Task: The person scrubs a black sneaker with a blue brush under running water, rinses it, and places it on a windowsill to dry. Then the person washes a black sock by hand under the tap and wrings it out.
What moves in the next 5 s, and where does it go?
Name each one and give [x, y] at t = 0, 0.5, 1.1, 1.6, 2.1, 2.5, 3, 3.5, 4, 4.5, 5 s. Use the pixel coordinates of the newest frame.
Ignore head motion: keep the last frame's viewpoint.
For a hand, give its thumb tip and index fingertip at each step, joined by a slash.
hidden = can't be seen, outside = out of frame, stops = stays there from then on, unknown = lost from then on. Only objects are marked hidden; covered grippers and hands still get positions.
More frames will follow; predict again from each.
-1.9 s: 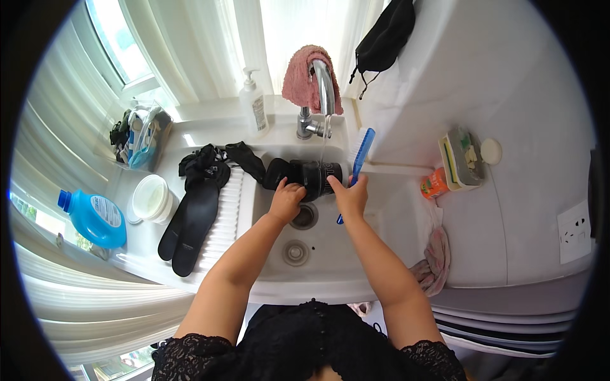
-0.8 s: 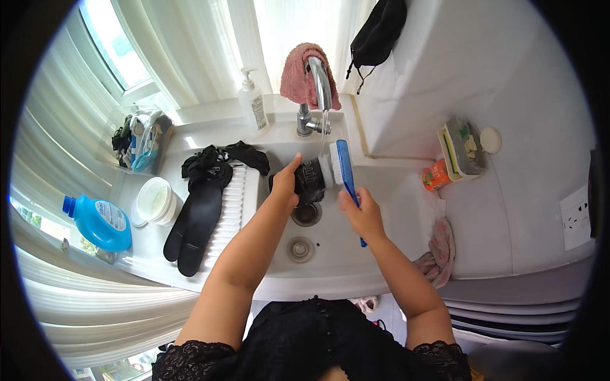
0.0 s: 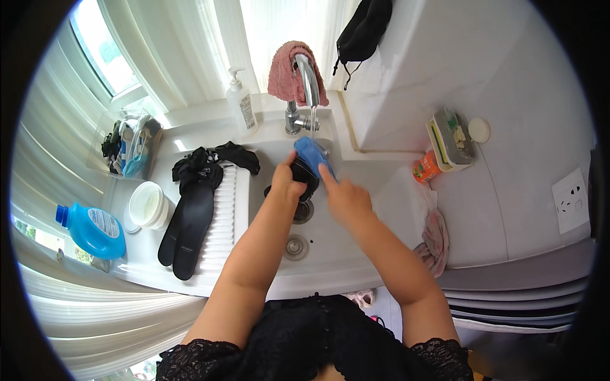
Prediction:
black sneaker: [303, 177] [307, 160] [294, 163] [290, 167] [290, 184] [287, 190] [288, 190] [307, 209] [302, 216] stops
blue scrub brush: [319, 167] [309, 180] [321, 174] [320, 193] [347, 201] [327, 205] [322, 206] [332, 197] [317, 208] [330, 221] [313, 211]
left hand: [294, 151]/[307, 152] [288, 154]/[308, 148] [277, 156]/[292, 149] [268, 163]/[282, 157] [281, 163]/[290, 168] [279, 170]/[282, 175] [279, 172]/[281, 177] [307, 207]/[301, 199] [300, 229]/[297, 224] [309, 236]/[304, 231] [309, 226]/[307, 221]
right hand: [333, 190]/[324, 168] [326, 210]/[316, 184] [326, 197]/[327, 174] [321, 202]/[323, 186] [352, 213]/[351, 195] [325, 208]/[324, 200] [319, 204]/[318, 198] [338, 211]/[332, 199] [327, 219]/[322, 208] [337, 230]/[330, 216] [327, 224]/[319, 212]

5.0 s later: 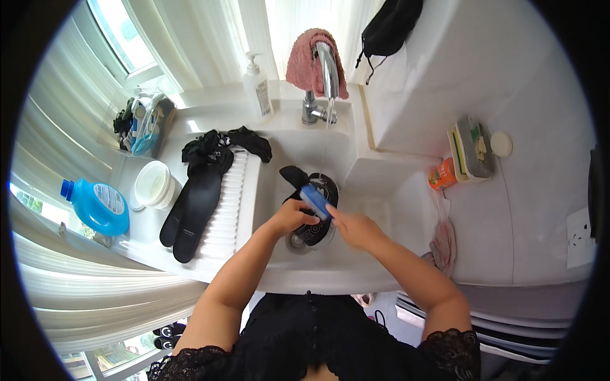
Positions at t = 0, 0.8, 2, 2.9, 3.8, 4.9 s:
black sneaker: [312, 210] [318, 199] [315, 184] [314, 191] stops
blue scrub brush: [322, 207] [325, 150] [345, 184] [346, 202] [351, 206] [343, 212]
left hand: [317, 221]/[315, 216] [334, 243]/[322, 234] [298, 159]/[297, 157] [332, 178]/[327, 159] [328, 184]/[323, 164] [323, 159]/[309, 148]
right hand: [335, 222]/[329, 208] [322, 171]/[326, 145] [348, 208]/[351, 185] [341, 219]/[347, 199] [346, 224]/[353, 203] [348, 232]/[345, 209]

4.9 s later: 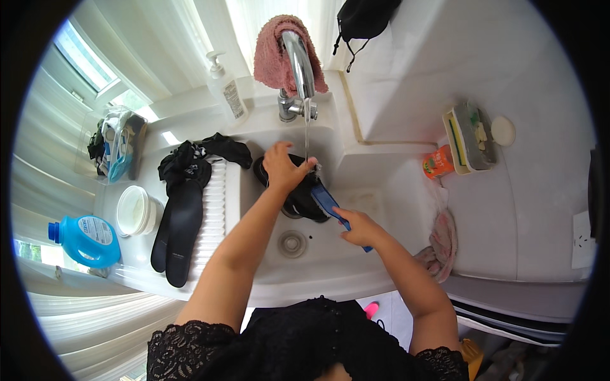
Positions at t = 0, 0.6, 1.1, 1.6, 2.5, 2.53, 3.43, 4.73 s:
black sneaker: [295, 191] [288, 183] [306, 198] [311, 201] [307, 196] [304, 196] [313, 196] [305, 193]
blue scrub brush: [334, 211] [328, 204] [323, 199] [339, 214] [304, 213] [302, 211] hidden [327, 207]
left hand: [306, 157]/[289, 147] [297, 205]/[291, 193] [295, 197]/[300, 191] [288, 186]/[318, 189] [278, 187]/[314, 184] [276, 186]/[313, 184] [297, 186]/[315, 187] [293, 186]/[311, 186]
right hand: [341, 232]/[335, 207] [307, 203]/[306, 193] [324, 206]/[320, 191] [318, 206]/[321, 196] [316, 139]/[318, 131] [314, 147]/[318, 137] [322, 191]/[320, 184] [338, 210]/[335, 206]

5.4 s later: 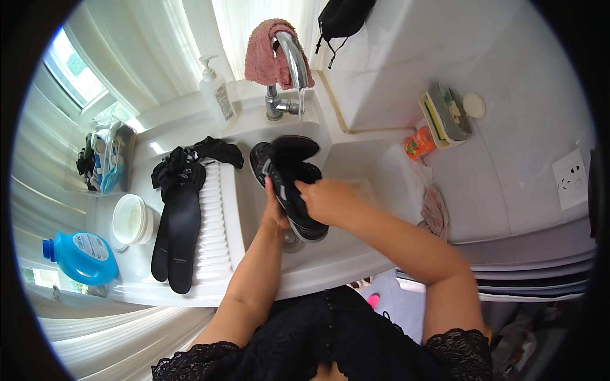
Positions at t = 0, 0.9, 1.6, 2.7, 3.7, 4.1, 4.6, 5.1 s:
black sneaker: [289, 186] [298, 189] [278, 169] [281, 188] [296, 196] [287, 187] [293, 183] [299, 184]
blue scrub brush: hidden hidden [318, 199] [318, 174] [315, 145] [335, 152] [333, 178] [332, 197]
left hand: [263, 176]/[298, 172] [276, 176]/[299, 172] [282, 172]/[242, 144] [257, 168]/[274, 168] [267, 177]/[299, 172] [259, 178]/[286, 173] [262, 176]/[295, 168] [277, 174]/[302, 173]
right hand: [312, 198]/[303, 187] [313, 184]/[303, 171] [331, 205]/[319, 198] [348, 187]/[334, 182] [334, 167]/[326, 153] [363, 178]/[356, 162] [306, 189]/[303, 181] [301, 156]/[310, 142]

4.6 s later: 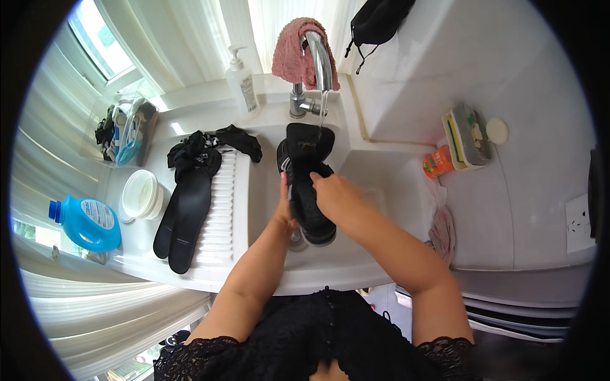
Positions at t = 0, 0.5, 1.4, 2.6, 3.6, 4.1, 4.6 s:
blue scrub brush: [347, 185] [343, 203] [340, 203] [334, 189] hidden hidden [318, 208]
left hand: [276, 172]/[311, 169] [292, 172]/[317, 175] [299, 175]/[297, 173] [274, 170]/[310, 167] [293, 173]/[322, 178] [297, 174]/[324, 179] [261, 175]/[303, 166]
right hand: [318, 192]/[316, 183] [318, 158]/[329, 146] [310, 124]/[311, 136] [333, 198]/[344, 179] [317, 186]/[318, 184] [318, 178]/[322, 177] [330, 218]/[326, 207]

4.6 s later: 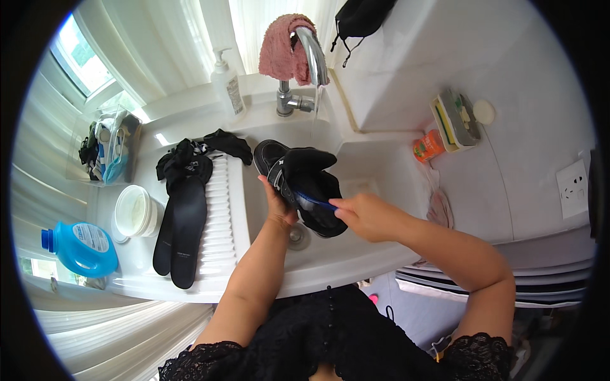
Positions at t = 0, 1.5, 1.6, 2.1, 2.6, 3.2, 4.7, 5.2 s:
black sneaker: [300, 186] [292, 209] [291, 210] [292, 193] [287, 197] [288, 192] [285, 196] [270, 193]
blue scrub brush: [320, 203] [312, 196] [303, 199] [322, 202] [331, 171] [311, 197] [327, 190] [337, 175]
left hand: [257, 175]/[298, 163] [273, 184]/[282, 202] [282, 196]/[280, 206] [283, 204]/[273, 190] [267, 204]/[264, 194] [273, 203]/[271, 195] [272, 199]/[268, 188] [248, 189]/[251, 189]
right hand: [334, 211]/[328, 201] [335, 219]/[330, 203] [326, 222]/[321, 206] [342, 206]/[336, 201] [344, 181]/[335, 173] [317, 193]/[311, 197] [342, 206]/[336, 195] [365, 198]/[359, 185]

